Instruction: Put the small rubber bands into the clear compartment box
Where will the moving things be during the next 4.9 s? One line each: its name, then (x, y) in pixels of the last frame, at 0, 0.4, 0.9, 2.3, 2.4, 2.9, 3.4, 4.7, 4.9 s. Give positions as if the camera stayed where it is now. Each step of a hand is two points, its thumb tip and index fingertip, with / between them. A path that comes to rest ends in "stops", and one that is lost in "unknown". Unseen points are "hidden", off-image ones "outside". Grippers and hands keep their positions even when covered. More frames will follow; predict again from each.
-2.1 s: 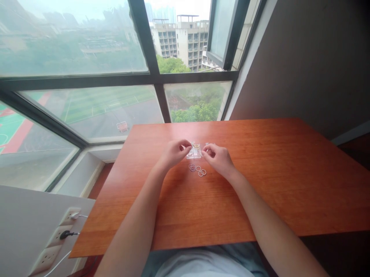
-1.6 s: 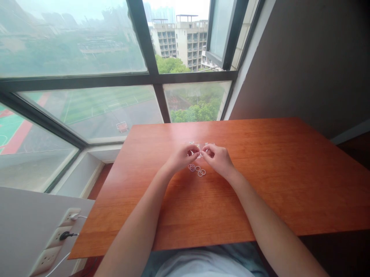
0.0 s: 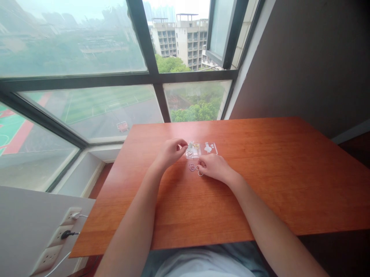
white rubber band: (198, 167) (200, 156) (199, 153) hidden hidden hidden hidden hidden hidden
white rubber band: (203, 172) (203, 172) (203, 172) (203, 172) (203, 172) (203, 172) (202, 170) (200, 153) (200, 152)
left hand: (186, 148)/(188, 147) (187, 148)/(189, 149) (198, 153)/(199, 154) (186, 148)/(187, 149) (186, 148)/(187, 148) (186, 147)/(188, 148) (187, 147)/(188, 148) (201, 154)/(201, 156) (201, 154)/(202, 156)
right hand: (201, 166)/(201, 168) (202, 157)/(201, 157) (203, 155)/(202, 155) (204, 154)/(203, 154) (204, 154)/(203, 154) (206, 162)/(202, 163) (204, 168)/(203, 170) (204, 155)/(202, 153) (203, 154)/(202, 154)

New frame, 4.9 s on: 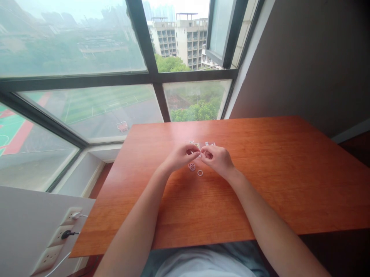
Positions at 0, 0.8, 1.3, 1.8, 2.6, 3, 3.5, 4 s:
white rubber band: (200, 172) (200, 172) (200, 172) (200, 171) (201, 151) (200, 151) hidden hidden
left hand: (201, 154)/(201, 156) (187, 146)/(187, 147) (185, 146)/(187, 146) (186, 147)/(188, 147) (194, 148)/(194, 150) (201, 154)/(201, 156) (191, 147)/(191, 149) (188, 146)/(189, 148)
right hand: (203, 154)/(202, 153) (204, 154)/(202, 154) (203, 161)/(200, 161) (202, 169)/(202, 172) (203, 154)/(201, 153) stops

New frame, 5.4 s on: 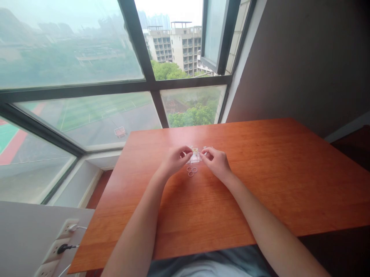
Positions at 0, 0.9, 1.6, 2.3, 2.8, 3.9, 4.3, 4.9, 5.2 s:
purple rubber band: (194, 169) (194, 169) (195, 170) (200, 158) (200, 157) hidden hidden hidden hidden
left hand: (191, 155)/(192, 156) (191, 153)/(192, 152) (185, 150)/(188, 151) (193, 154)/(194, 155) (200, 159)/(201, 161) (187, 149)/(187, 150) (189, 151)/(191, 151) (185, 150)/(188, 149) (186, 150)/(188, 150)
right hand: (202, 155)/(202, 156) (202, 157)/(201, 157) (198, 170)/(198, 171) (202, 159)/(201, 159) (203, 157)/(202, 157) (202, 156)/(201, 156) (202, 160)/(199, 159) (193, 175)/(192, 174) (194, 175)/(194, 175)

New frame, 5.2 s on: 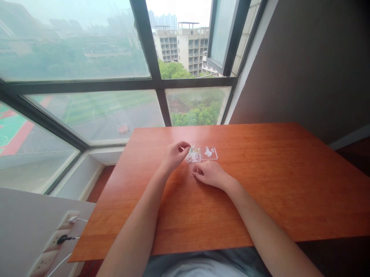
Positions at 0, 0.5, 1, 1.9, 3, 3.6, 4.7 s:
purple rubber band: (193, 174) (198, 158) (201, 154) hidden hidden hidden hidden
purple rubber band: (191, 169) (191, 169) (191, 169) (191, 169) (196, 170) (203, 156) hidden
left hand: (188, 149)/(191, 149) (190, 149)/(191, 149) (199, 154)/(200, 156) (194, 150)/(195, 151) (193, 150)/(194, 151) (195, 152)/(196, 152) (194, 149)/(193, 152)
right hand: (195, 174)/(195, 174) (200, 162)/(199, 162) (204, 155)/(204, 156) (199, 166)/(197, 165) (199, 170)/(200, 170) (206, 155)/(205, 155) (197, 169)/(197, 169)

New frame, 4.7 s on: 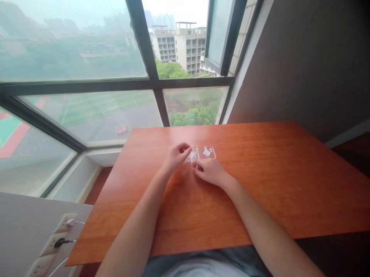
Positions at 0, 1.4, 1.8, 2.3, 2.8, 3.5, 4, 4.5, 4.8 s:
clear lid with white print: (208, 153) (208, 153) (208, 152) (206, 150) (198, 151) (197, 154) stops
left hand: (193, 149)/(192, 152) (188, 154)/(184, 146) (191, 164)/(187, 144) (192, 162)/(187, 145) (193, 163)/(188, 146) (197, 165)/(193, 148) stops
right hand: (196, 169)/(196, 169) (214, 153)/(213, 150) (214, 153)/(215, 151) (212, 152)/(211, 146) (202, 161)/(198, 147) (201, 164)/(198, 151) (198, 163)/(202, 150) (205, 155)/(203, 150) (206, 154)/(206, 148)

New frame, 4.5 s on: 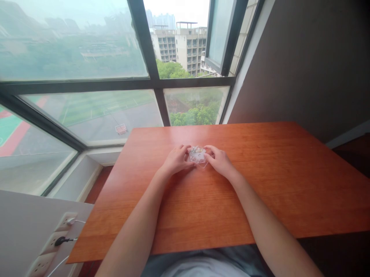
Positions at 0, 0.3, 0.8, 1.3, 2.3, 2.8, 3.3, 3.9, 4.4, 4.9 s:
clear compartment box: (196, 155) (196, 155) (198, 156) (198, 155) (198, 156) (197, 156) (198, 156) (199, 156) (200, 155) (221, 144)
clear lid with white print: (199, 156) (200, 153) (199, 154) (198, 154) (198, 154) (198, 154) (198, 154) (199, 155) (200, 153) (221, 143)
right hand: (205, 155)/(204, 150) (206, 153)/(207, 148) (205, 155)/(204, 148) (204, 155)/(204, 148) (205, 155)/(204, 149) (205, 156)/(203, 149) (205, 156)/(204, 149) (207, 155)/(207, 155) (196, 161)/(204, 151) (218, 150)/(225, 148)

